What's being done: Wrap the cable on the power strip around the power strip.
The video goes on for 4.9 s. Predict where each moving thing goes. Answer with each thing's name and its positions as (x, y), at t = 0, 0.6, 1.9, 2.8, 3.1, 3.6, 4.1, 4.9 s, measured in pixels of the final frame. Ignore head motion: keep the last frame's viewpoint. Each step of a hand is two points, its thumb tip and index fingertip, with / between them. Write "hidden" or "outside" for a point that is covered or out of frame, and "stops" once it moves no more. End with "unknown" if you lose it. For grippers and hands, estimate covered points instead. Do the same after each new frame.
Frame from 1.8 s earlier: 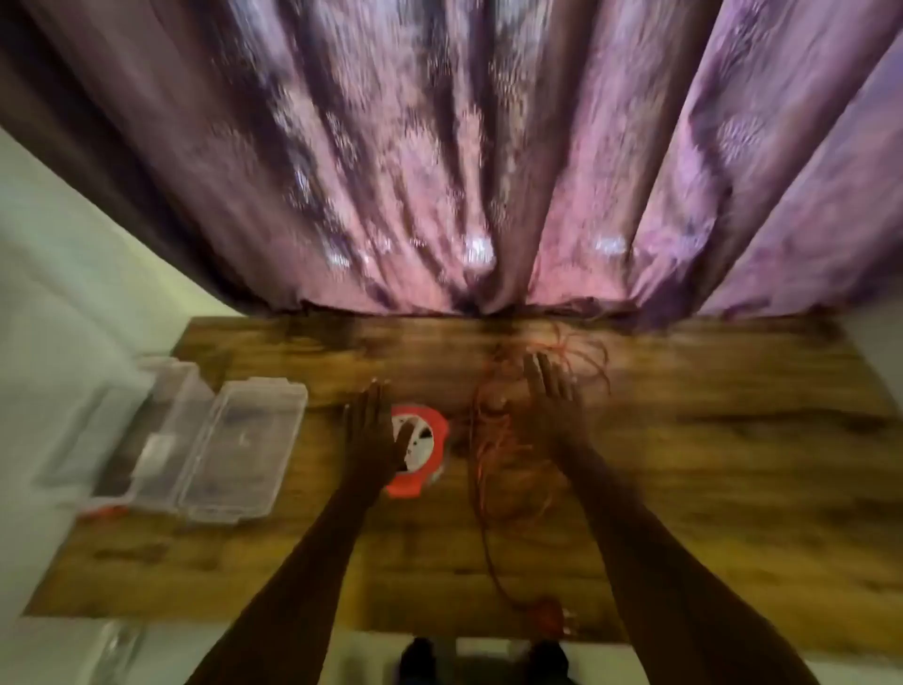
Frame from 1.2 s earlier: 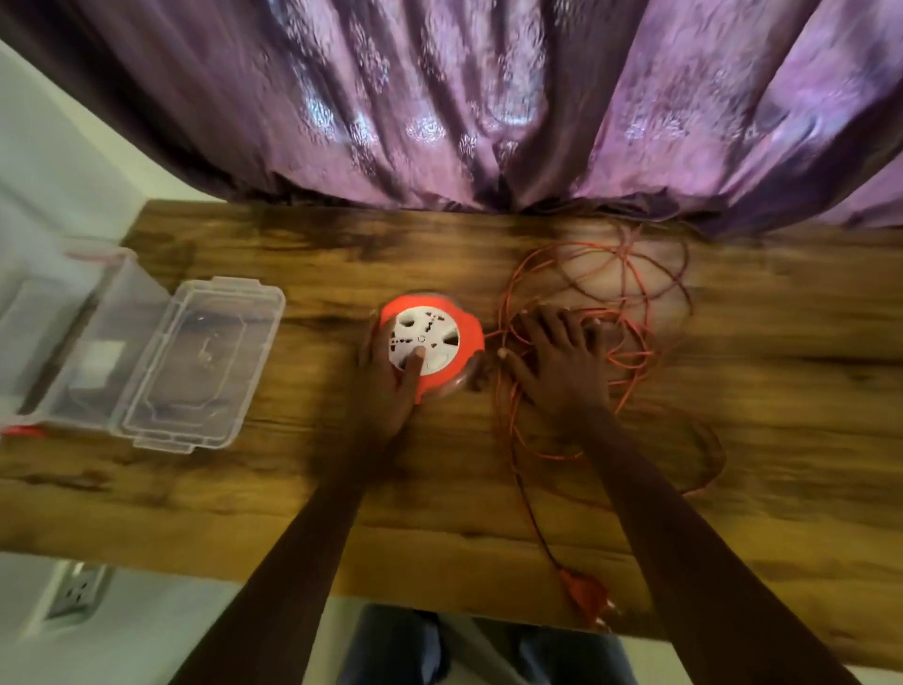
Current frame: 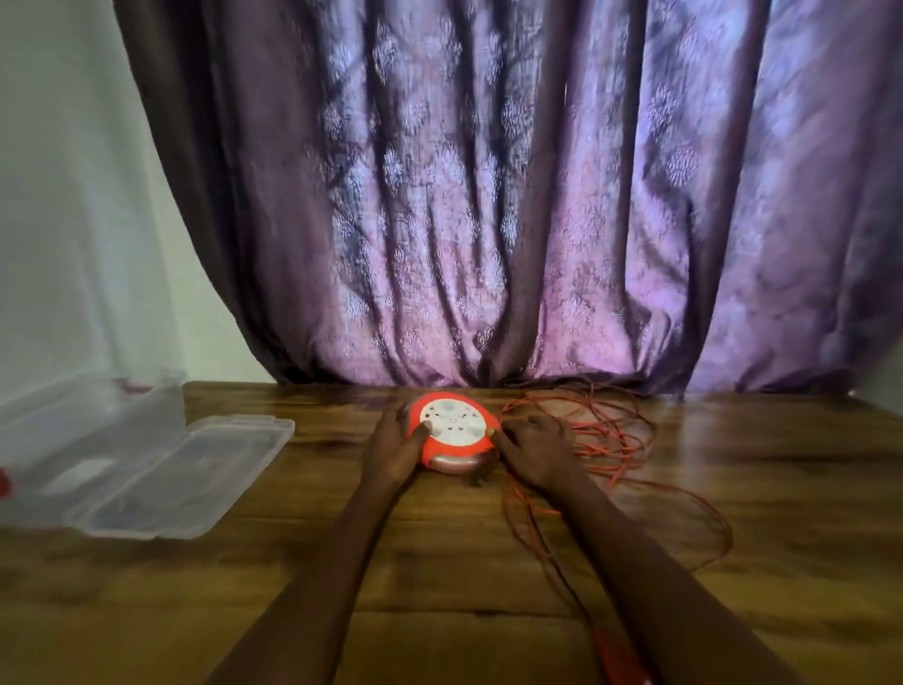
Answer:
orange and white round power strip reel: (453, 425) (476, 391) (460, 373) (448, 372) (446, 375) (452, 399) (486, 371) (430, 348)
orange cable with plug: (593, 441) (593, 441) (588, 439) (610, 422) stops
left hand: (428, 430)/(412, 406) (441, 390)/(434, 373) (435, 393)/(431, 386) (420, 390)/(420, 384) (415, 379)/(418, 374) (433, 372)/(439, 374) (460, 388)/(448, 370) (407, 368)/(408, 368)
right hand: (491, 430)/(499, 435) (505, 399)/(506, 405) (536, 491)/(543, 466) (505, 385)/(496, 369) (474, 403)/(447, 374) (469, 418)/(442, 401) (479, 364)/(495, 364) (445, 451)/(438, 432)

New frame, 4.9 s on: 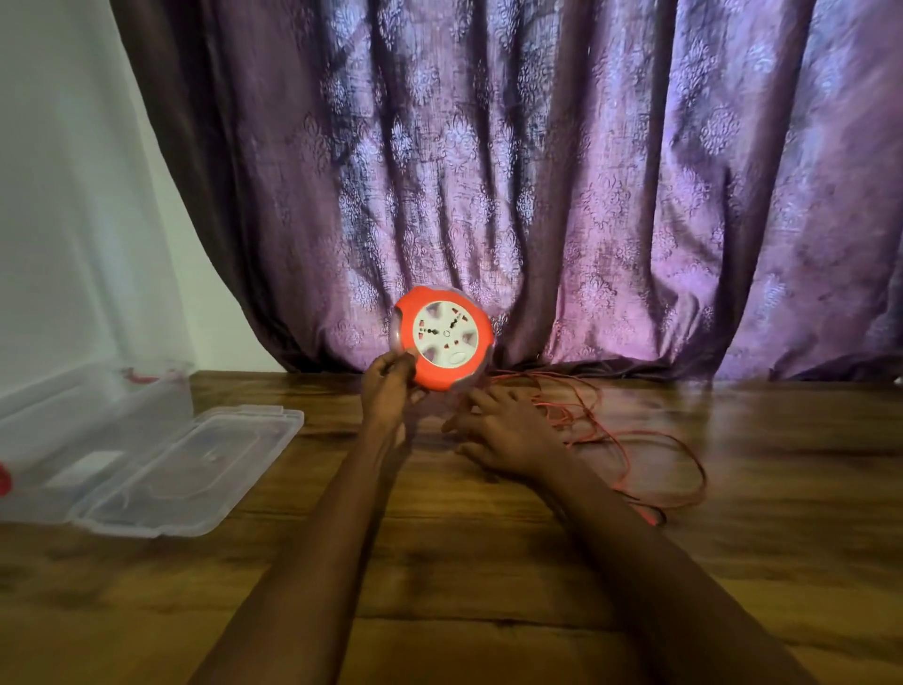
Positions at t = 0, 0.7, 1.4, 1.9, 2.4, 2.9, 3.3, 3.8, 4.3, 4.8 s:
orange and white round power strip reel: (443, 336) (452, 355) (502, 339) (499, 330) (497, 346) (510, 357) (481, 362) (497, 364) (508, 364) (520, 360)
orange cable with plug: (581, 427) (555, 442) (543, 454) stops
left hand: (419, 358)/(420, 358) (413, 357)/(419, 360) (453, 358)/(434, 348) (473, 359)/(473, 349) (479, 376)/(460, 362) (484, 384)/(467, 367) (463, 369)/(455, 364) (467, 375)/(463, 363) (475, 378)/(462, 365) (492, 382)/(474, 365)
right hand: (459, 445)/(451, 424) (527, 403)/(517, 404) (528, 341)/(533, 332) (521, 339)/(526, 334) (498, 370)/(500, 327) (519, 344)/(509, 368) (488, 407)/(484, 359) (509, 402)/(491, 356) (491, 383)/(511, 340) (518, 348)/(512, 374)

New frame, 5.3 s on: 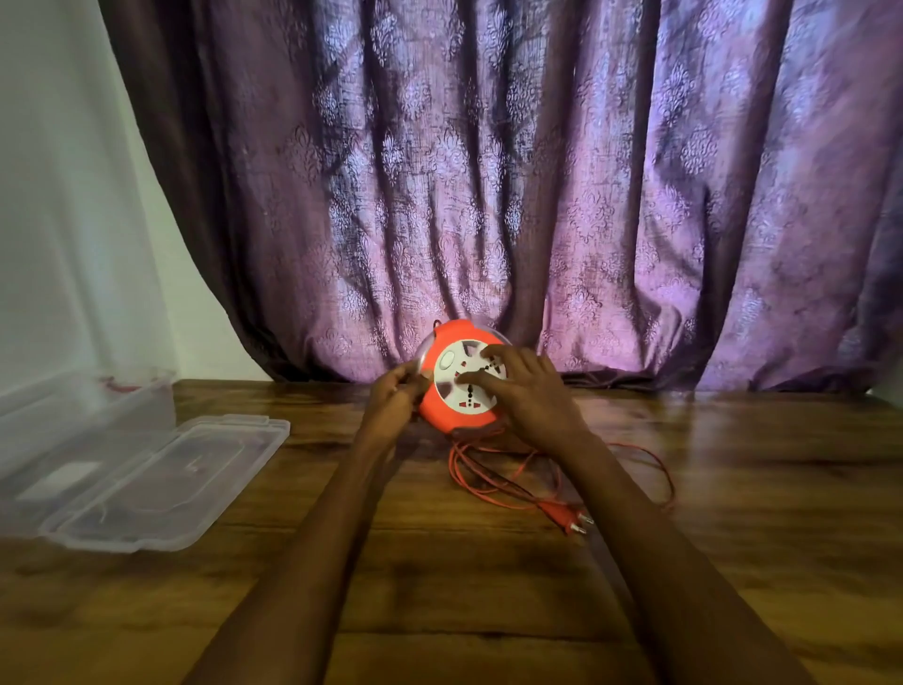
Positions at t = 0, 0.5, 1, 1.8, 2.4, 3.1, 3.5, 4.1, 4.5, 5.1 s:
orange and white round power strip reel: (466, 376) (477, 384) (510, 361) (478, 372) (488, 359) (495, 366) (501, 363) (479, 372) (498, 363) (476, 366)
left hand: (431, 378)/(433, 371) (444, 387)/(442, 378) (490, 391)/(468, 372) (443, 379)/(436, 364) (463, 375)/(443, 360) (461, 379)/(449, 358) (474, 383)/(457, 362) (442, 377)/(438, 359) (471, 383)/(456, 359) (452, 368)/(444, 355)
right hand: (474, 411)/(465, 375) (482, 433)/(464, 392) (507, 348)/(513, 363) (487, 399)/(464, 371) (502, 353)/(498, 377) (487, 391)/(491, 350) (508, 351)/(497, 383) (493, 409)/(464, 378) (484, 373)/(514, 345) (502, 383)/(486, 361)

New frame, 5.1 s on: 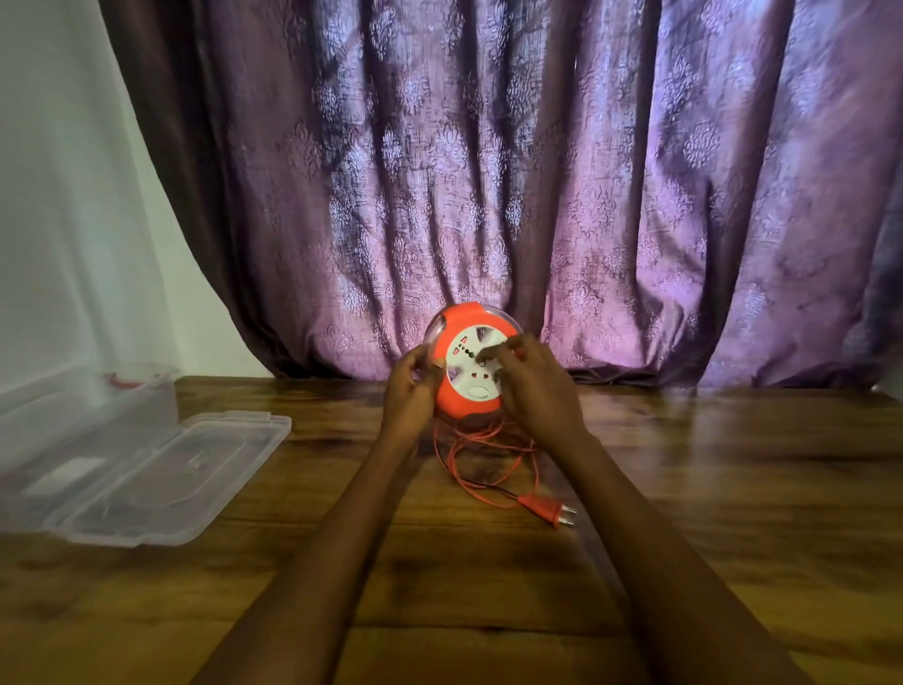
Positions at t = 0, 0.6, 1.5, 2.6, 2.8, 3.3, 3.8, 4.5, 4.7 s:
orange and white round power strip reel: (476, 362) (497, 365) (487, 357) (502, 355) (504, 358) (508, 364) (482, 357) (467, 398) (479, 390)
left hand: (451, 364)/(444, 351) (470, 376)/(456, 357) (455, 372)/(444, 358) (473, 376)/(463, 358) (474, 381)/(460, 362) (495, 400)/(474, 374) (452, 377)/(448, 365) (438, 381)/(446, 376) (448, 383)/(450, 374)
right hand: (501, 378)/(485, 357) (494, 393)/(496, 349) (496, 352)/(500, 375) (509, 386)/(496, 342) (493, 382)/(504, 340) (507, 365)/(508, 369) (500, 371)/(500, 352) (490, 428)/(460, 414) (496, 424)/(470, 398)

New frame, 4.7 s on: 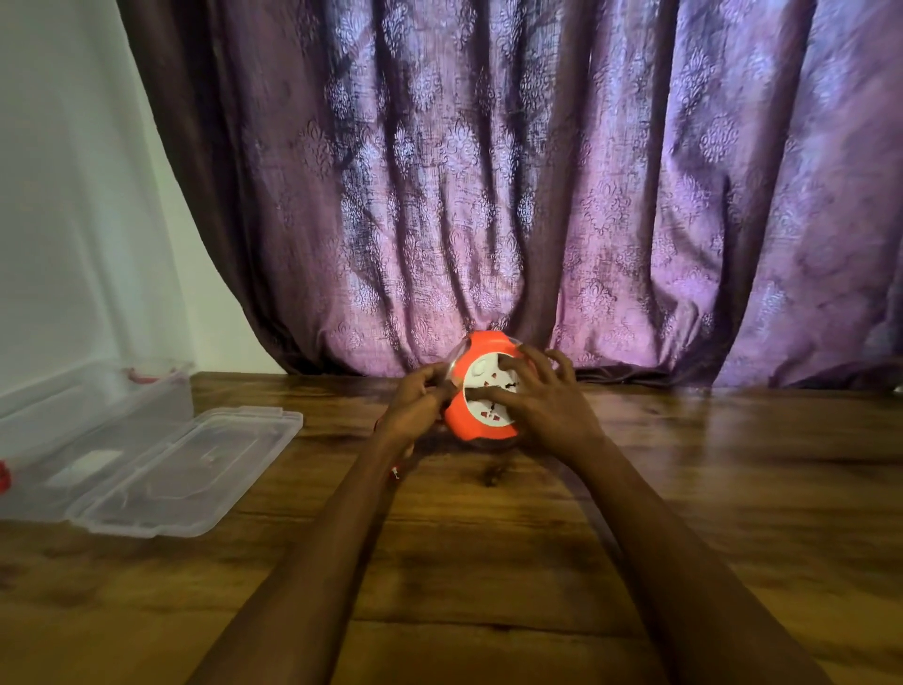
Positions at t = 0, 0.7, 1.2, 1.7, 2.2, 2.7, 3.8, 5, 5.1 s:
orange and white round power strip reel: (490, 387) (523, 368) (503, 368) (490, 410) (514, 465) (504, 441) (444, 317) (483, 354) (503, 358)
orange cable with plug: (388, 445) (452, 376) (413, 375) (444, 355) (512, 342) (596, 355) (400, 419) stops
left hand: (458, 379)/(461, 371) (506, 390)/(491, 369) (471, 388)/(462, 368) (456, 393)/(471, 383) (487, 425)/(497, 417) (477, 407)/(489, 402) (423, 349)/(424, 340) (456, 376)/(449, 365) (471, 381)/(464, 367)
right hand: (506, 422)/(480, 395) (516, 364)/(521, 370) (530, 349)/(533, 351) (540, 354)/(529, 356) (536, 361)/(527, 335) (574, 393)/(577, 384) (543, 333)/(552, 310) (533, 343)/(529, 336) (541, 365)/(545, 337)

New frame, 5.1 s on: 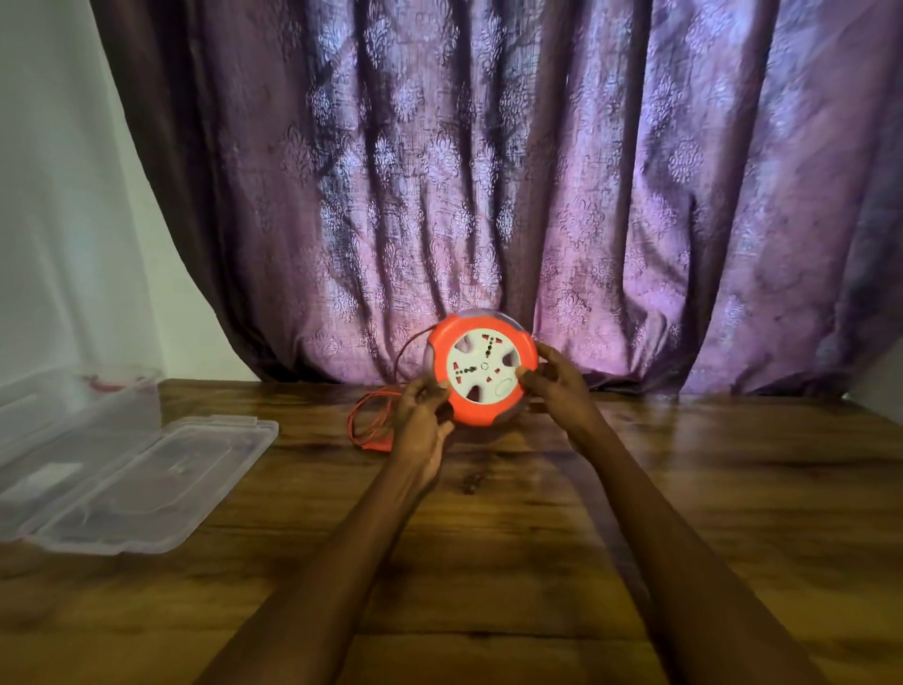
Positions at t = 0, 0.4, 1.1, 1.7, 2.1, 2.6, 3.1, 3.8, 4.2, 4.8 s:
orange and white round power strip reel: (483, 366) (493, 377) (505, 376) (507, 379) (486, 374) (496, 389) (501, 374) (482, 382) (483, 394) (497, 383)
orange cable with plug: (372, 417) (372, 417) (372, 417) (372, 417) (372, 417) (372, 417) (390, 431) (373, 424) (372, 423) (388, 407)
left hand: (451, 389)/(444, 375) (471, 402)/(459, 386) (471, 389)/(464, 380) (475, 401)/(460, 380) (451, 384)/(447, 376) (463, 391)/(458, 390) (471, 393)/(462, 383) (446, 390)/(439, 380) (450, 389)/(448, 393) (458, 397)/(450, 389)
right hand: (519, 373)/(523, 346) (519, 383)/(524, 347) (514, 400)/(494, 363) (510, 366)/(502, 390) (515, 409)/(493, 375) (510, 411)/(483, 390) (484, 382)/(515, 354) (511, 406)/(494, 386) (500, 452)/(473, 412) (502, 408)/(485, 370)

